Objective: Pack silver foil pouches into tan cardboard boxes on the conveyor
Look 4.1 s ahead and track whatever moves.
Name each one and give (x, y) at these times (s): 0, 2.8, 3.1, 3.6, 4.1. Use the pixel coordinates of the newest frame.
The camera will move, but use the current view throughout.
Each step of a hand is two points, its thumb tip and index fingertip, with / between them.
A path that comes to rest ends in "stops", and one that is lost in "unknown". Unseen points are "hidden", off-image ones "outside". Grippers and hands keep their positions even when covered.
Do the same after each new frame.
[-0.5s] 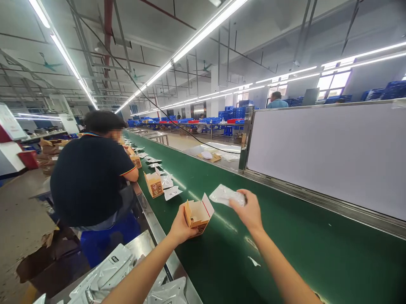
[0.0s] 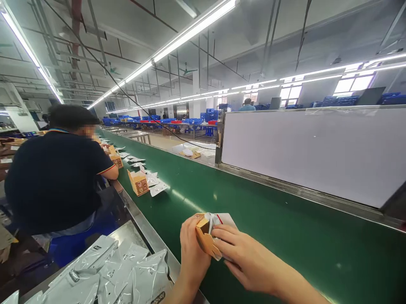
tan cardboard box: (138, 181) (138, 181) (138, 181) (184, 216) (215, 269)
silver foil pouch: (159, 188) (159, 188) (159, 188) (223, 207) hidden
left hand: (209, 236)/(202, 219) (207, 255)/(205, 251) (167, 217)/(141, 206) (183, 229)/(170, 214) (209, 270)/(204, 248)

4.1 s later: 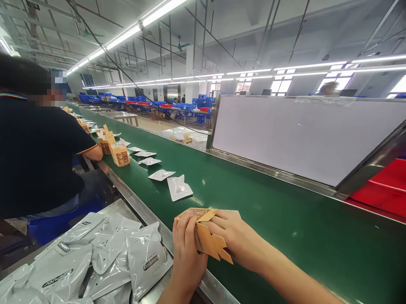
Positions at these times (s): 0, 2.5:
tan cardboard box: (120, 155) (184, 178)
silver foil pouch: (179, 187) (215, 176)
left hand: (199, 235)/(197, 217) (182, 189)/(175, 170)
right hand: (210, 238)/(201, 240) (237, 192)/(223, 190)

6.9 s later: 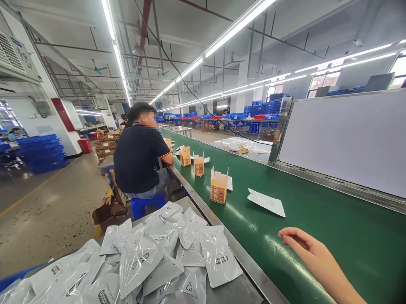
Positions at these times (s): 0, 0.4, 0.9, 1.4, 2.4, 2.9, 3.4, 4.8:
tan cardboard box: (219, 187) (219, 187) (232, 191) (284, 247) (320, 274) outside outside hidden
silver foil pouch: (266, 203) (266, 203) (281, 209) (333, 196) hidden hidden hidden hidden
tan cardboard box: (199, 165) (199, 165) (199, 165) (199, 165) (199, 165) (199, 165) (199, 165) (364, 282)
right hand: (283, 235)/(280, 236) (281, 202)/(283, 196) (283, 216)/(284, 202) (337, 213)/(340, 208) (341, 291)/(324, 283) unknown

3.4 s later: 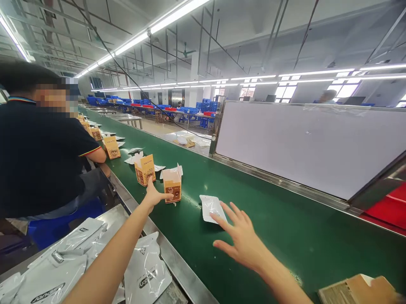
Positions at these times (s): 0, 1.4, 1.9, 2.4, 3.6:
tan cardboard box: (172, 185) (258, 256) hidden hidden hidden
tan cardboard box: (145, 170) (145, 170) (145, 170) hidden (221, 251)
silver foil pouch: (159, 168) (159, 168) (159, 168) (202, 189) (246, 254)
left hand: (173, 195)/(152, 176) (225, 248)/(230, 235) (167, 201)/(148, 192) unknown

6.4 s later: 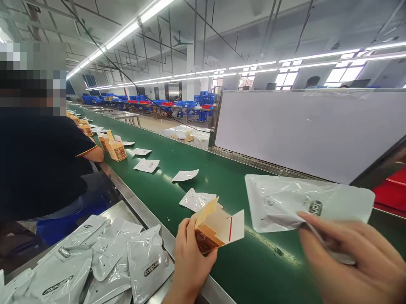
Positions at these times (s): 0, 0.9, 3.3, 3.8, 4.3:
tan cardboard box: (214, 226) (232, 266) hidden hidden hidden
tan cardboard box: (116, 149) (116, 149) (116, 149) (140, 168) (178, 182)
silver foil pouch: (185, 176) (185, 176) (185, 176) (185, 176) (273, 205)
left hand: (207, 243)/(196, 218) (234, 272)/(218, 240) (136, 231)/(131, 224) (142, 174)/(126, 167) (175, 201)/(166, 182)

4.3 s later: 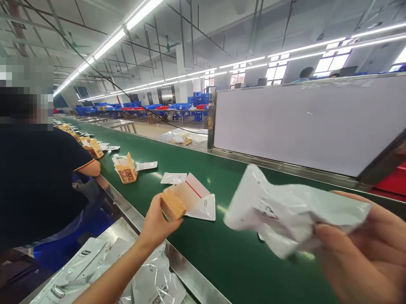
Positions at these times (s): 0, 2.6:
tan cardboard box: (126, 170) (196, 205)
left hand: (179, 216)/(167, 195) (185, 220)/(182, 193)

